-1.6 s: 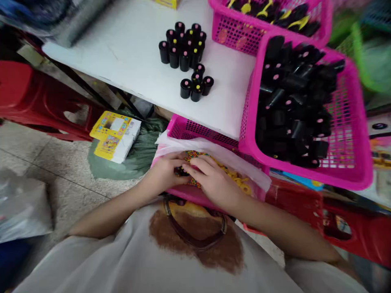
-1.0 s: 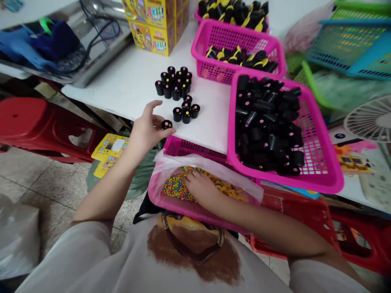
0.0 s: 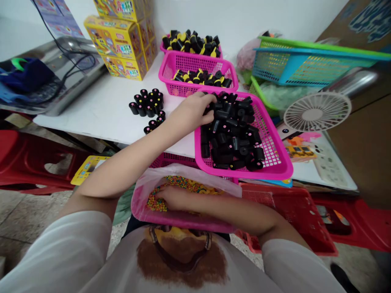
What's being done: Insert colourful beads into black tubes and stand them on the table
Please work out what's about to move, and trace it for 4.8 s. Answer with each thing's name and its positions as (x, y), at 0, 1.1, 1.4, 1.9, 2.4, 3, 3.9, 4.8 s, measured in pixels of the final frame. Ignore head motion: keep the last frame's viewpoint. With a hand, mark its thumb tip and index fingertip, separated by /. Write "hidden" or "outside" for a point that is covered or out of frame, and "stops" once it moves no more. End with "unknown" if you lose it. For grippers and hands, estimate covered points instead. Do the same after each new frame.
black tube with pink dot: (210, 108) (161, 195) (152, 188) (145, 130) (149, 130) stops
black tube with pink dot: hidden hidden hidden hidden (223, 112) (154, 187) (162, 194) (143, 122)
left hand: (209, 113)/(216, 105) (166, 201)/(168, 191) (156, 194)/(158, 183) (153, 137)/(132, 113) (215, 123)/(226, 112) (160, 192)/(164, 186) (164, 198)/(170, 189) (159, 138)/(140, 115)
right hand: (165, 202)/(156, 202) (172, 195)/(157, 200) (184, 192)/(165, 198) (165, 200)/(162, 201) (164, 203)/(156, 203) (173, 199)/(166, 196) (179, 197)/(165, 204) (163, 203)/(161, 206)

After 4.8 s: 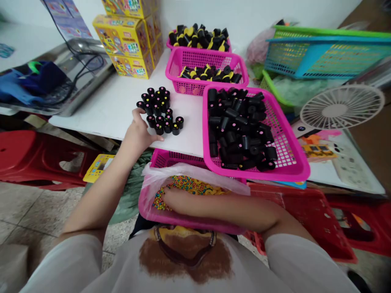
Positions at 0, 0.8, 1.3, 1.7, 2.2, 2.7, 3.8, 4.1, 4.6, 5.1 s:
black tube with pink dot: hidden (205, 116) (168, 195) (169, 194) (160, 183) (151, 130) stops
black tube with pink dot: hidden hidden hidden hidden hidden hidden (232, 135) (162, 187) (166, 195) (168, 193)
left hand: (166, 137)/(148, 114) (206, 121)/(212, 114) (173, 200)/(176, 191) (173, 198)/(177, 189) (166, 189)/(168, 177) (158, 137)/(145, 127) (230, 143)/(235, 137) (167, 196)/(167, 183) (172, 202)/(173, 189) (170, 199)/(172, 190)
right hand: (171, 201)/(169, 205) (176, 196)/(169, 193) (186, 192)/(165, 190) (178, 194)/(167, 194) (193, 195)/(177, 202) (169, 201)/(167, 201) (170, 201)/(160, 200) (174, 199)/(166, 197) (174, 196)/(165, 193) (182, 199)/(170, 203)

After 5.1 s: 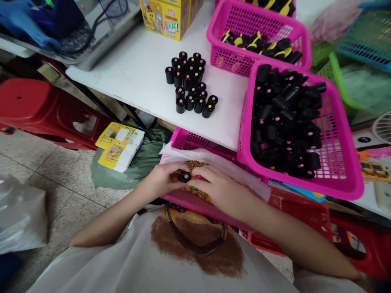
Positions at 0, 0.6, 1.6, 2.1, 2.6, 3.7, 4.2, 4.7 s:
black tube with pink dot: (185, 177) (175, 102) (179, 98) stops
black tube with pink dot: hidden hidden (273, 109) (184, 179) (183, 175) (180, 108) stops
left hand: (188, 184)/(191, 174) (181, 112)/(167, 82) (265, 124)/(283, 113) (187, 185)/(192, 177) (188, 180)/(191, 170) (287, 158)/(291, 148) (281, 140)/(313, 116) (185, 186)/(189, 178)
right hand: (201, 186)/(187, 187) (183, 182)/(179, 182) (185, 186)/(176, 182) (197, 181)/(184, 178) (205, 179)/(189, 175) (180, 184)/(172, 184) (181, 185)/(173, 183) (197, 178)/(184, 176)

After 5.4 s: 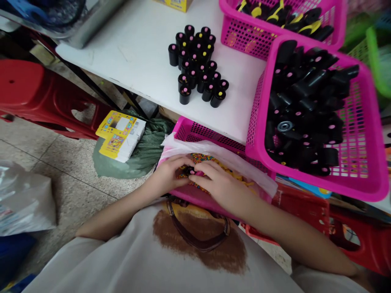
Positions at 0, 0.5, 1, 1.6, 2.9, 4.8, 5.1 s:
black tube with pink dot: (189, 171) (184, 108) (199, 90) stops
black tube with pink dot: hidden hidden hidden hidden (188, 173) (188, 94) (188, 94)
black tube with pink dot: hidden hidden hidden hidden hidden (197, 160) (186, 174)
left hand: (190, 175)/(195, 169) (187, 117)/(177, 87) (190, 100)/(169, 63) (251, 141)/(266, 152) (190, 178)/(193, 169) (201, 170)/(209, 153) (189, 180)/(193, 171)
right hand: (199, 179)/(190, 182) (207, 175)/(198, 177) (191, 173)/(187, 176) (184, 175)/(179, 179) (197, 175)/(188, 169) unknown

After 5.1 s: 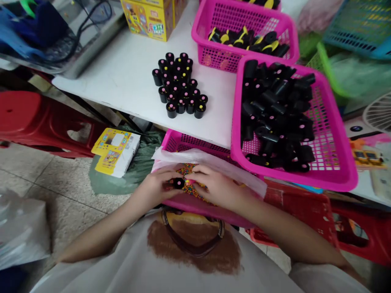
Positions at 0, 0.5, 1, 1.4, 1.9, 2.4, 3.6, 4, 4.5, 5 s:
black tube with pink dot: (178, 183) (180, 180) (171, 165) (161, 109) (165, 107) (165, 107) (165, 107) (165, 107) (165, 107) hidden
black tube with pink dot: hidden hidden hidden hidden hidden hidden (182, 179) (169, 161) (159, 108) (163, 106)
left hand: (182, 189)/(185, 180) (183, 185)/(187, 178) (176, 172)/(177, 161) (168, 116)/(153, 90) (249, 122)/(255, 111) (272, 124)/(287, 111) (182, 188)/(187, 174) (174, 169)/(170, 156) (165, 116)/(156, 109) (243, 103)/(249, 86)
right hand: (193, 183)/(182, 180) (192, 184)/(183, 185) (205, 188)/(189, 193) (193, 182)/(188, 184) (177, 184)/(172, 186) (179, 186)/(171, 186) (198, 187)/(180, 187) unknown

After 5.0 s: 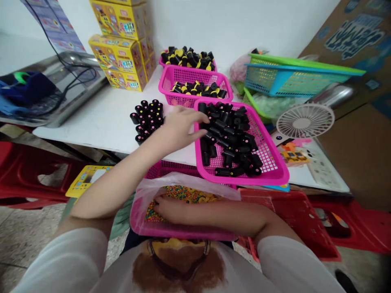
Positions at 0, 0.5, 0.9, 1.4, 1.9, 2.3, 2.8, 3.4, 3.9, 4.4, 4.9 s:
black tube with pink dot: hidden (211, 127) (155, 206) (164, 202) (161, 196) (132, 145) hidden hidden (136, 139) stops
black tube with pink dot: hidden hidden hidden hidden hidden hidden hidden (200, 100) (157, 204) (162, 202) (133, 148)
left hand: (198, 133)/(200, 121) (209, 139)/(217, 125) (160, 211)/(166, 201) (167, 207)/(170, 195) (166, 204)/(168, 192) (138, 150)/(117, 130) (174, 111)/(161, 89) (203, 109)/(210, 94) (164, 208)/(165, 197) (168, 209)/(165, 189) (141, 154)/(125, 135)
right hand: (162, 211)/(160, 213) (168, 210)/(158, 213) (175, 203)/(166, 202) (172, 201)/(164, 201) (193, 200)/(172, 207) (181, 204)/(177, 209) (163, 211)/(159, 213) (164, 210)/(156, 213) (173, 198)/(160, 194) (174, 198)/(166, 197) (182, 208)/(177, 211)

